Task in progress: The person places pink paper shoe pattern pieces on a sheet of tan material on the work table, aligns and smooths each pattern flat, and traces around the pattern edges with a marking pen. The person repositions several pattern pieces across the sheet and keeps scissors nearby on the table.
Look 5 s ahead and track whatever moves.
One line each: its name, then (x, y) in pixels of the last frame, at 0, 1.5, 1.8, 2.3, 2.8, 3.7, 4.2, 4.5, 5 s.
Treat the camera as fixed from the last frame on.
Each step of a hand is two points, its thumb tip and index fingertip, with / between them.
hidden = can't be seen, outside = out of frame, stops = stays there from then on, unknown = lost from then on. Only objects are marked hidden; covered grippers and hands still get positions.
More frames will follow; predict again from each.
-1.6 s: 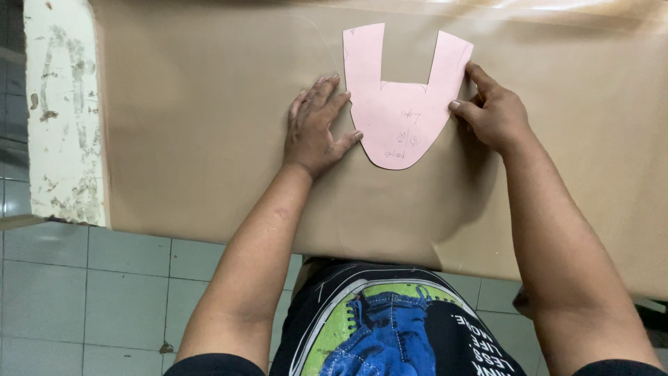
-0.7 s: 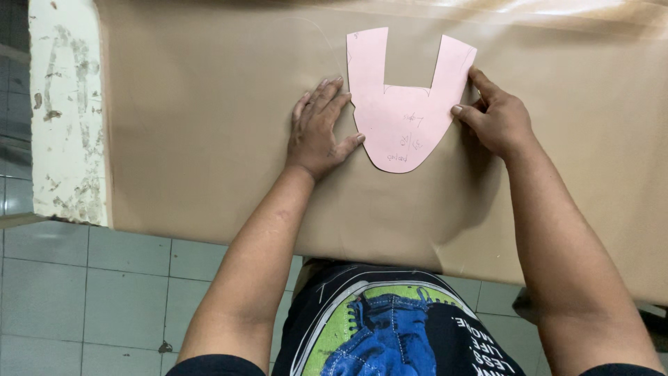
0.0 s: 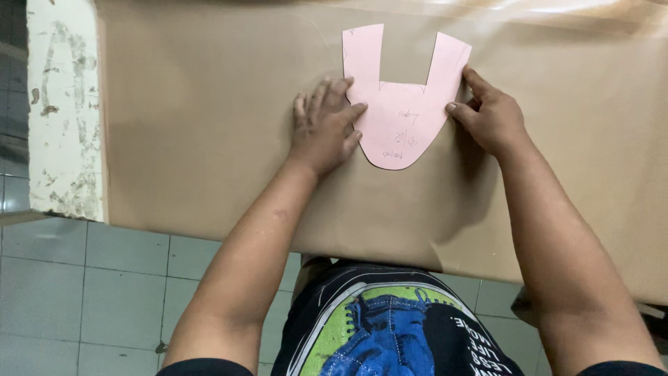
pink paper shoe pattern: (401, 113) (413, 108) (413, 109) (414, 109) (409, 111) (404, 112) stops
thin marking pen: hidden (350, 22) (352, 16) (396, 11) (393, 76) (449, 29) (483, 46) (452, 128) (377, 162)
left hand: (353, 136)/(360, 108) (396, 102)/(384, 77) (387, 87)/(375, 71) (391, 111)/(386, 87) (389, 115)/(388, 100) (392, 123)/(414, 101) (389, 125)/(416, 101) (386, 142)/(388, 92) (368, 122)/(376, 97)
right hand: (451, 110)/(469, 67) (350, 12)/(354, 12) (351, 1)/outside outside (402, 68)/(404, 67) (458, 18)/(460, 21) (493, 38)/(493, 40) (456, 131)/(460, 127) (381, 165)/(382, 159)

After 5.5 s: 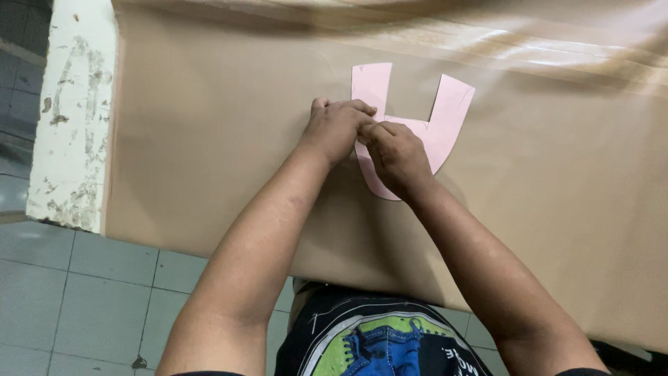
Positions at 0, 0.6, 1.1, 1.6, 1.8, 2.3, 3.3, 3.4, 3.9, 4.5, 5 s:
pink paper shoe pattern: (409, 141) (401, 145) (530, 84) (543, 166) (542, 165) (510, 147) stops
left hand: (364, 128)/(375, 131) (360, 148)/(348, 117) (354, 141)/(340, 111) (355, 147)/(345, 115) (353, 147)/(344, 116) (432, 202)/(432, 180) (434, 205)/(438, 193) stops
right hand: (367, 138)/(360, 133) (449, 111)/(472, 87) (665, 142)/(656, 143) (567, 235)/(577, 227) (569, 231)/(577, 223) (544, 199)/(548, 190) (544, 201)/(549, 194) (544, 201)/(549, 194) (545, 201)/(550, 194) (546, 202)/(551, 186) (546, 201)/(549, 187)

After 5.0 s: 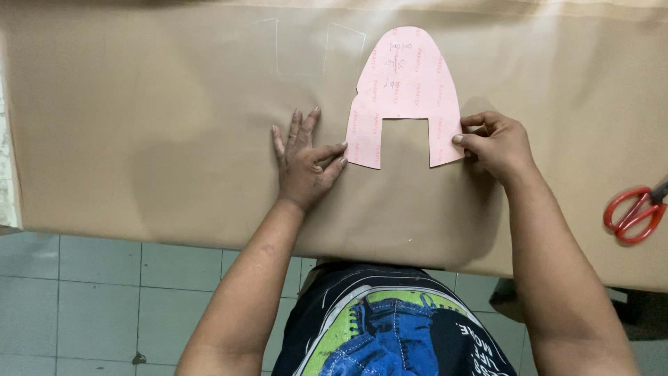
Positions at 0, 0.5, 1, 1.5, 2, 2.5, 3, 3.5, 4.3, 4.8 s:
pink paper shoe pattern: (406, 92) (406, 93) (406, 92) (405, 93) (396, 87) (407, 91) (389, 78) (395, 85) (398, 95) (397, 97)
thin marking pen: hidden hidden hidden hidden (409, 108) hidden hidden hidden (461, 159) (431, 170)
left hand: (344, 163)/(345, 151) (345, 161)/(345, 148) (345, 160)/(344, 146) (384, 132)/(380, 117) (435, 151)/(396, 111) (432, 149)/(415, 115) (434, 150)/(408, 75) (435, 155)/(415, 77) (429, 149)/(411, 82) (422, 148)/(408, 85)
right hand: (458, 140)/(463, 127) (458, 141)/(464, 128) (456, 138)/(460, 125) (453, 139)/(470, 133) (410, 89)/(405, 92) (344, 139)/(347, 138) (378, 24)/(383, 25) (450, 58)/(455, 59) (468, 160)/(471, 160) (439, 174)/(443, 171)

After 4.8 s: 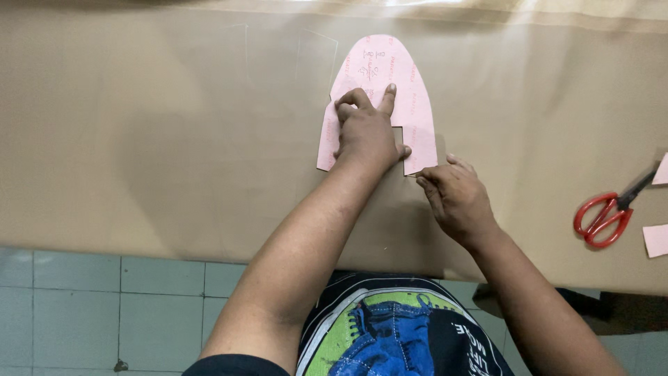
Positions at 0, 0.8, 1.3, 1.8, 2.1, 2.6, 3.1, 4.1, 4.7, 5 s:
pink paper shoe pattern: (378, 99) (382, 98) (385, 96) (392, 93) (395, 93) (403, 86) (410, 93) (424, 101) (393, 103) (391, 102)
thin marking pen: (413, 176) (408, 123) (363, 125) (374, 174) (365, 170) hidden hidden hidden hidden hidden
left hand: (405, 153)/(389, 87) (363, 133)/(373, 94) (344, 123)/(357, 98) (346, 136)/(368, 94) (354, 151)/(372, 94) (362, 145)/(370, 91) (365, 138)/(332, 84) (375, 135)/(359, 97) (344, 134)/(330, 98) (343, 136)/(326, 97)
right hand: (422, 181)/(426, 178) (412, 120)/(417, 119) (372, 131)/(373, 128) (385, 178)/(386, 176) (374, 178)/(373, 173) (386, 156)/(381, 154) (456, 124)/(460, 119) (475, 93)/(484, 76) (439, 90)/(453, 70) (440, 92)/(455, 59)

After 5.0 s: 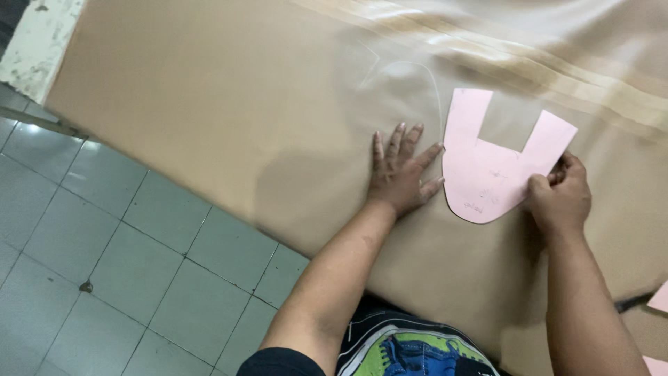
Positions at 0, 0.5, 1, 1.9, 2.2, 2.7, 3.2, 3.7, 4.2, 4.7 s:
left hand: (441, 183)/(439, 146) (443, 180)/(440, 144) (440, 180)/(439, 145) (447, 182)/(445, 149) (447, 181)/(448, 149) (448, 182)/(448, 150) (449, 181)/(449, 148) (449, 181)/(447, 152) (458, 190)/(449, 150) (456, 184)/(452, 147)
right hand: (540, 180)/(564, 158) (538, 176)/(558, 160) (539, 177)/(557, 165) (538, 173)/(553, 167) (538, 174)/(558, 166) stops

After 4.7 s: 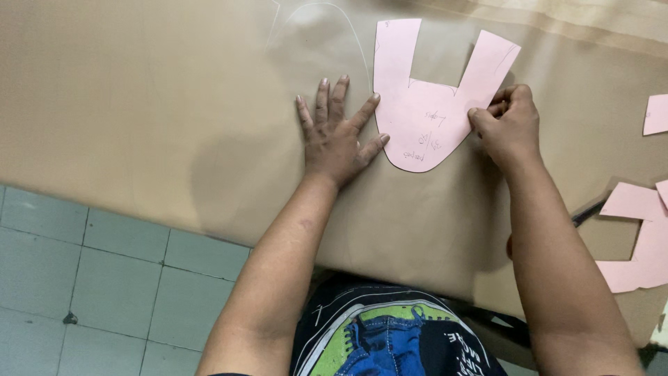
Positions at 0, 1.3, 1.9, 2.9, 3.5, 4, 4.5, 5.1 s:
thin marking pen: hidden hidden hidden (372, 113) (376, 20) (423, 19) (447, 33) (475, 50)
left hand: (387, 140)/(376, 98) (387, 140)/(377, 96) (387, 143)/(376, 99) (406, 168)/(410, 148) (401, 96)/(383, 73) (392, 122)/(398, 77) (392, 114)/(400, 72) (401, 116)/(439, 91)
right hand: (474, 111)/(495, 102) (474, 112)/(496, 102) (471, 113)/(489, 107) (374, 103)/(375, 105) outside outside/(429, 2) (432, 30)/(431, 34) (486, 37)/(489, 42)

